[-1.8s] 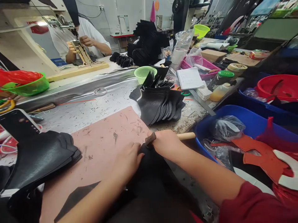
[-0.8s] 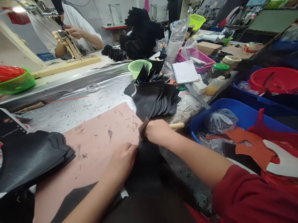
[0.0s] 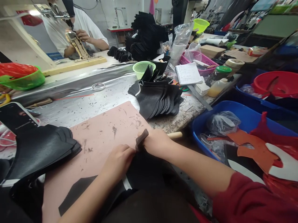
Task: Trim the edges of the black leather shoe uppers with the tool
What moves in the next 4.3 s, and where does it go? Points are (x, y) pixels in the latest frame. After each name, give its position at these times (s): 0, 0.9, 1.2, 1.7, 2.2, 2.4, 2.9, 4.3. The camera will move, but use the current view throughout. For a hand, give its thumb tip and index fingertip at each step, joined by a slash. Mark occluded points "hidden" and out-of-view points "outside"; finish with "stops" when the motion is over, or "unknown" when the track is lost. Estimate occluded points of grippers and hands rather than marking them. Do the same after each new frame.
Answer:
hammer with wooden handle: (152, 138) (143, 148) (138, 151) (133, 157) (127, 161) (127, 159) (119, 167) (89, 179)
black leather shoe upper: (127, 184) (123, 186) (121, 187) (120, 191) (119, 192) (119, 191) (116, 197) (102, 211)
left hand: (132, 153)/(136, 154) (120, 166)/(126, 167) (116, 172)/(123, 171) (110, 177)/(119, 176) (105, 181)/(114, 181) (101, 183)/(111, 183) (89, 191)/(103, 190) outside/(77, 216)
right hand: (146, 139)/(144, 141) (134, 154)/(133, 157) (129, 158)/(128, 161) (125, 162)/(124, 166) (121, 166)/(120, 169) (119, 167)/(117, 168) (111, 177)/(109, 180) (80, 192)/(81, 193)

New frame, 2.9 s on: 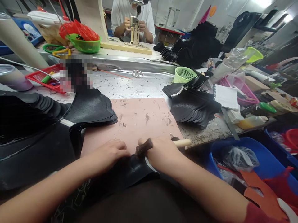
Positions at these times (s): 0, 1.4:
hammer with wooden handle: (154, 146) (128, 144)
black leather shoe upper: (142, 168) (131, 173)
left hand: (121, 153)/(130, 158) (92, 170)/(107, 167)
right hand: (146, 151)/(142, 152) (119, 150)/(117, 151)

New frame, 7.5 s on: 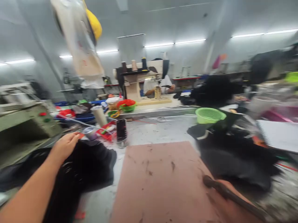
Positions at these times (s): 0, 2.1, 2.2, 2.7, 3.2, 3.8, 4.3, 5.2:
hammer with wooden handle: hidden outside (291, 215) (237, 179) (229, 176) (229, 174) (224, 180) (212, 186)
black leather shoe upper: hidden (193, 194) (192, 197) (190, 211) (193, 214) (192, 216) (188, 215) (180, 212)
left hand: (82, 137)/(83, 140) (184, 203)/(185, 205) (193, 218)/(195, 220) (204, 185)/(201, 187) (203, 182)/(205, 183) (201, 182)/(202, 186) (198, 186)/(198, 190) (181, 190)/(187, 196)

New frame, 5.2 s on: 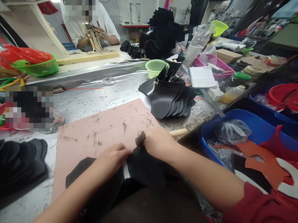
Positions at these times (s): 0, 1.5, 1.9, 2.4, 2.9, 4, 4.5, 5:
hammer with wooden handle: (151, 137) (127, 152) (125, 153) (114, 156) (102, 160) (83, 159) (131, 152) (148, 143)
black leather shoe upper: (126, 173) (120, 183) (118, 185) (111, 188) (112, 190) (110, 188) (110, 185) (108, 166)
left hand: (125, 155)/(133, 155) (106, 164)/(115, 168) (98, 169)/(108, 172) (86, 174)/(95, 178) (76, 176)/(87, 180) (70, 209)/(75, 188) (94, 206)/(98, 191) (90, 173)/(100, 168)
right hand: (143, 144)/(141, 144) (126, 155)/(123, 158) (121, 161)/(118, 165) (110, 166)/(107, 169) (100, 168)/(97, 170) (78, 168)/(78, 167) (128, 153)/(127, 153) unknown

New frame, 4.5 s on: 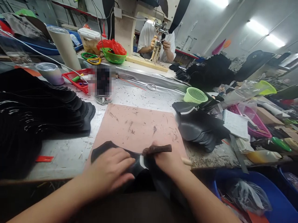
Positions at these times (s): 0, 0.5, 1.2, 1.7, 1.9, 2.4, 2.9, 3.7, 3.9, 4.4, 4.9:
hammer with wooden handle: (162, 150) (172, 151) (184, 153) (188, 153) (188, 154) (195, 162) (190, 160) (193, 154) stops
black leather shoe upper: (139, 165) (139, 150) (116, 118) stops
thin bunch of black leather shoe uppers: hidden hidden (189, 111) (194, 115) (193, 114) (184, 109) (162, 146) (152, 148) stops
left hand: (130, 172)/(132, 164) (133, 147)/(137, 148) (196, 104)/(192, 104) (197, 107)/(194, 106) (195, 105)/(192, 104) (197, 102)/(192, 106) (167, 146)/(167, 149) (159, 154)/(160, 154) (159, 152)/(158, 154) (159, 149)/(156, 148) (155, 150)/(153, 143)

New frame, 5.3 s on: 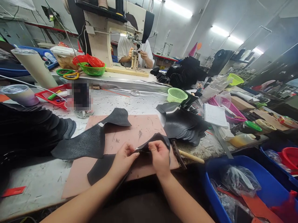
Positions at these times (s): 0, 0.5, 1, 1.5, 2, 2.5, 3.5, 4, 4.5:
hammer with wooden handle: (182, 154) (182, 154) (182, 154) (182, 154) (182, 154) (182, 154) (174, 148) (173, 147) (173, 143)
thin bunch of black leather shoe uppers: (136, 154) (139, 153) (144, 97) (172, 138) (163, 141) (162, 106) (152, 116) stops
black leather shoe upper: hidden hidden (159, 146) (159, 146) (159, 146) (169, 146) (155, 169) (156, 171) (154, 171)
left hand: (140, 154)/(133, 152) (143, 152)/(144, 155) (156, 100)/(156, 98) (175, 146)/(178, 145) (158, 147)/(166, 148) (164, 105)/(165, 105) (159, 156)/(156, 156) (158, 152)/(160, 152) (156, 151)/(159, 152)
right hand: (149, 144)/(149, 148) (184, 193)/(174, 185) (190, 154)/(183, 150) (186, 142)/(179, 141) (176, 154)/(174, 150) (191, 165)/(189, 168) (176, 147)/(174, 148) (175, 145)/(172, 146) (174, 142)/(172, 145)

